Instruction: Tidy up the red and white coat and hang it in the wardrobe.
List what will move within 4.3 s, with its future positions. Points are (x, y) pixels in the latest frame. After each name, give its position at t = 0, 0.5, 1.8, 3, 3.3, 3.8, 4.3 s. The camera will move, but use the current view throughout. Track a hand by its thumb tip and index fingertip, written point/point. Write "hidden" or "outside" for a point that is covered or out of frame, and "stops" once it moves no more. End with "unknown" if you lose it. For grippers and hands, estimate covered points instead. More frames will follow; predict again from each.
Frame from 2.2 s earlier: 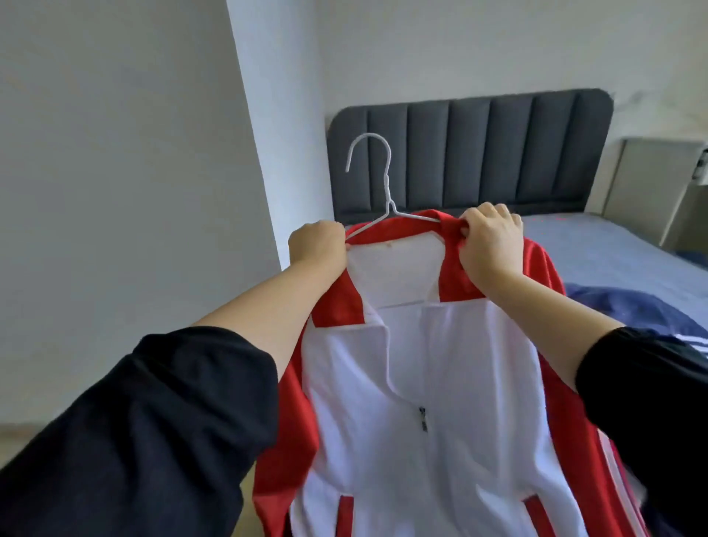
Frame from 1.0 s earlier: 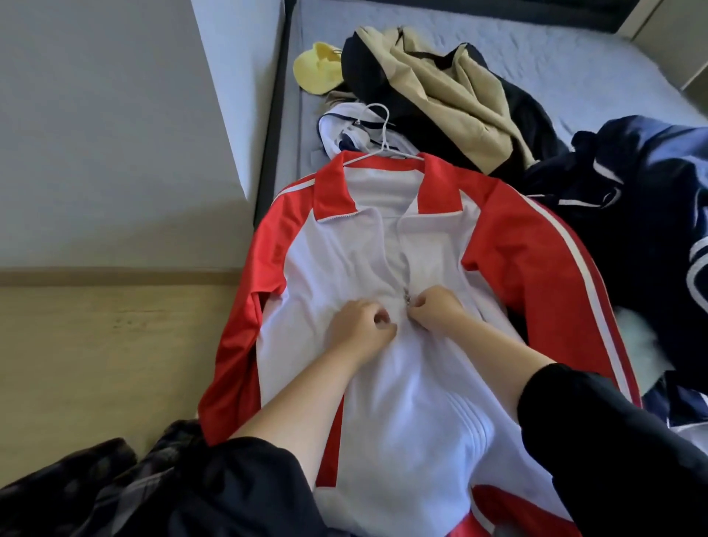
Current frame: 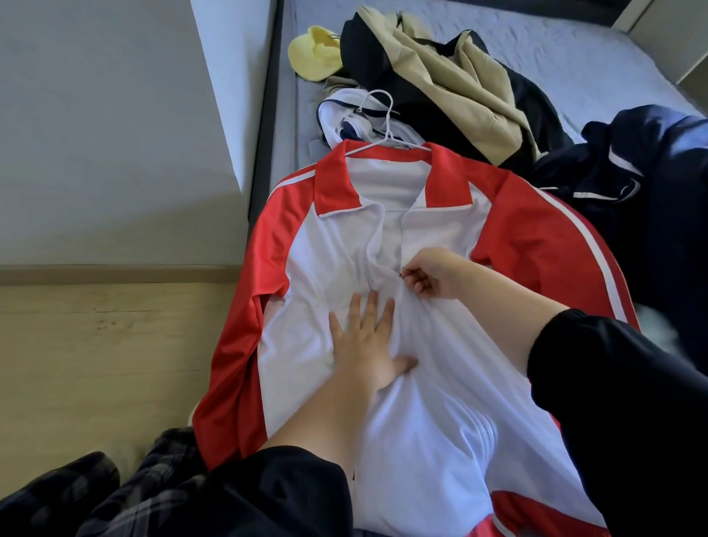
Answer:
red and white coat: (409, 327) (409, 331) (405, 333) (456, 382) (423, 339) hidden hidden
white wire hanger: (388, 134) (388, 134) (388, 134) (446, 114) outside hidden hidden
left hand: (414, 352)/(388, 293) (414, 359)/(391, 302) (372, 295)/(360, 255) (391, 204)/(384, 166) (296, 7)/outside unknown
right hand: (411, 273)/(405, 275) (408, 175)/(398, 171) (440, 187)/(445, 166) (555, 224)/(542, 228) (562, 98)/(555, 97) unknown

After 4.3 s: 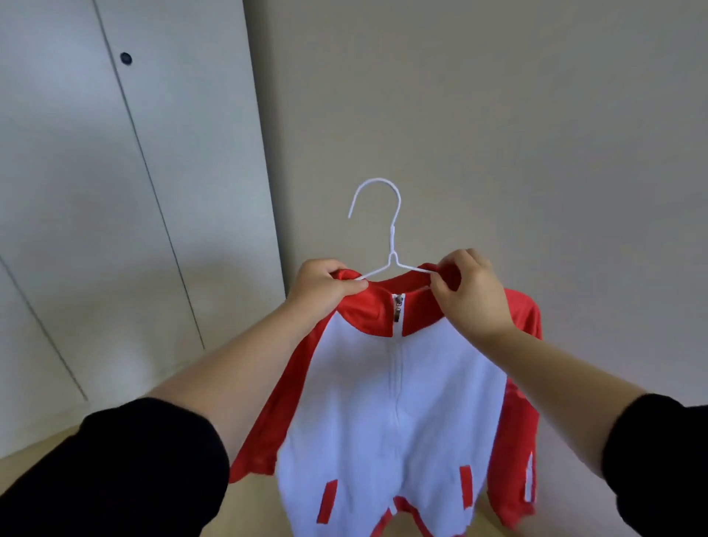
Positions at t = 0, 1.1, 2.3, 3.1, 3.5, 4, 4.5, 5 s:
red and white coat: (396, 404) outside outside outside outside outside outside outside
white wire hanger: (393, 252) outside outside outside outside outside outside (22, 101)
white wardrobe door with black knob: (77, 210) (77, 210) (77, 210) (41, 73) (66, 46) (127, 47) (142, 45) (142, 45)
white wardrobe door with black knob: (28, 371) (28, 371) (28, 371) (28, 371) (28, 371) (28, 371) (28, 371) outside
left hand: (367, 286)/(353, 287) outside outside outside outside outside outside outside
right hand: (439, 278)/(442, 272) outside outside outside outside (63, 37)/(74, 20) (6, 71)/(5, 61) (12, 87)/(27, 98)

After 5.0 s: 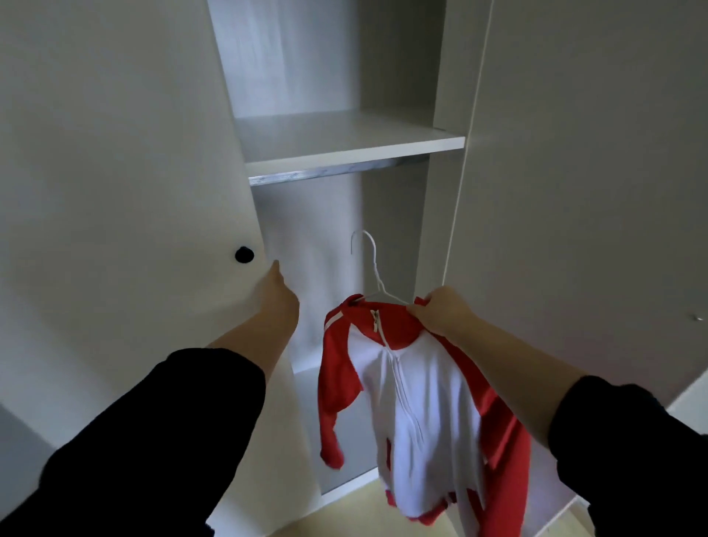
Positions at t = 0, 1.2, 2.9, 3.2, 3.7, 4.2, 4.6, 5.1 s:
red and white coat: (420, 415) outside (279, 442) (206, 384) (140, 358) (129, 368) (125, 325) (125, 325)
white wire hanger: (379, 285) (232, 444) (228, 284) (168, 239) (110, 232) (82, 236) (76, 238) hidden
white wardrobe door with black knob: (138, 244) outside outside outside outside outside outside hidden
left hand: (280, 312)/(280, 296) outside (190, 343)/(181, 386) (130, 291)/(116, 327) (96, 274)/(109, 300) (79, 289)/(82, 305) (156, 288)/(147, 262) (364, 285)/(366, 244)
right hand: (407, 305)/(421, 317) (286, 464)/(304, 467) (217, 319)/(205, 327) (168, 262)/(159, 260) (124, 250)/(116, 253) (144, 261)/(141, 267) (204, 278)/(200, 282) (394, 258)/(405, 247)

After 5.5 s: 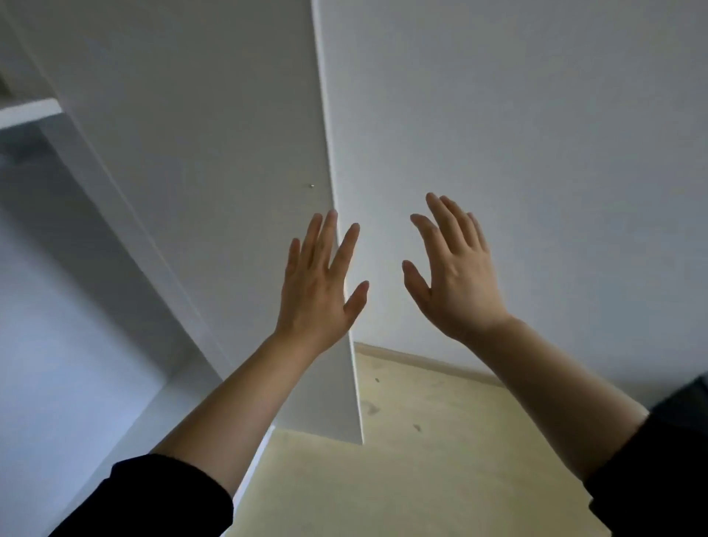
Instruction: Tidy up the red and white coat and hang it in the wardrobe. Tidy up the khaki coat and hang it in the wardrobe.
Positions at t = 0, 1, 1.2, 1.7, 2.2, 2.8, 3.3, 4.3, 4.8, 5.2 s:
left hand: (370, 276)/(352, 225) outside outside outside outside outside outside outside outside outside
right hand: (404, 257)/(416, 222) outside outside outside outside outside outside outside outside outside

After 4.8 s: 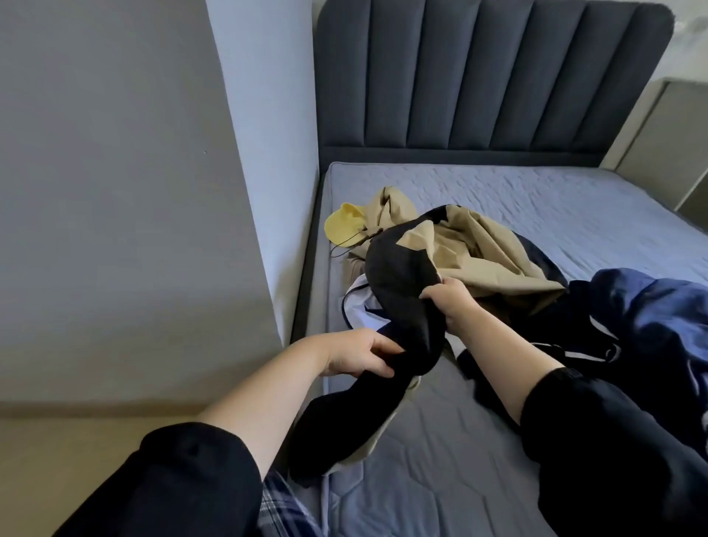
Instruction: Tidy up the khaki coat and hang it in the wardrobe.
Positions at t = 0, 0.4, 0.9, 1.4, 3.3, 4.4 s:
khaki and black coat: (442, 282) (457, 328) (446, 341) (448, 318) (494, 343) (468, 386)
left hand: (390, 373)/(416, 364) (370, 312)/(376, 327) (345, 361)/(352, 355) (328, 349)/(334, 345) (329, 333)/(335, 325) (408, 373)/(383, 308)
right hand: (421, 301)/(415, 287) (467, 388)/(450, 402) (396, 357)/(388, 346) (353, 365)/(382, 318) (565, 338)/(568, 336) (460, 355)/(423, 347)

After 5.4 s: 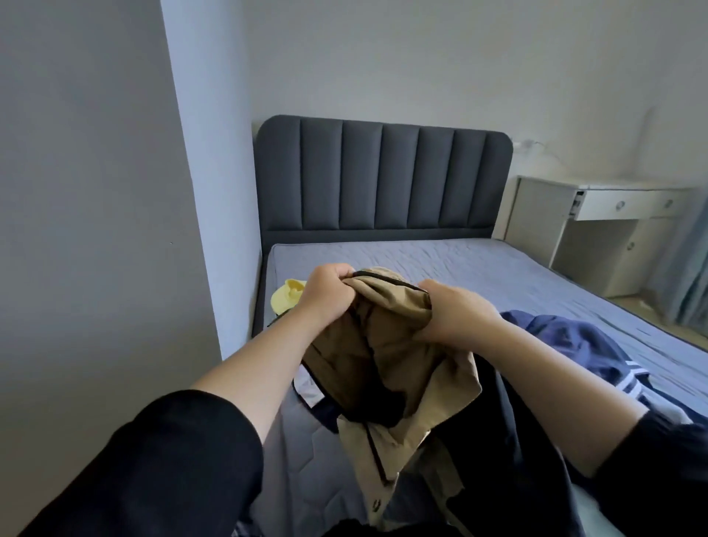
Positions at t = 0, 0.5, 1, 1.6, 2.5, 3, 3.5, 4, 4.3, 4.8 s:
khaki and black coat: (409, 376) (363, 317) (200, 227) (169, 337) (172, 319) (170, 372) (166, 386) outside outside outside
left hand: (344, 288)/(361, 293) (263, 164)/(279, 160) outside outside outside outside/(39, 210) outside/(17, 210) outside unknown
right hand: (414, 332)/(421, 307) (385, 210)/(371, 205) (242, 32)/(219, 24) (201, 180)/(202, 194) (205, 125)/(174, 128) (231, 238)/(213, 246) (199, 280)/(196, 283) outside outside outside

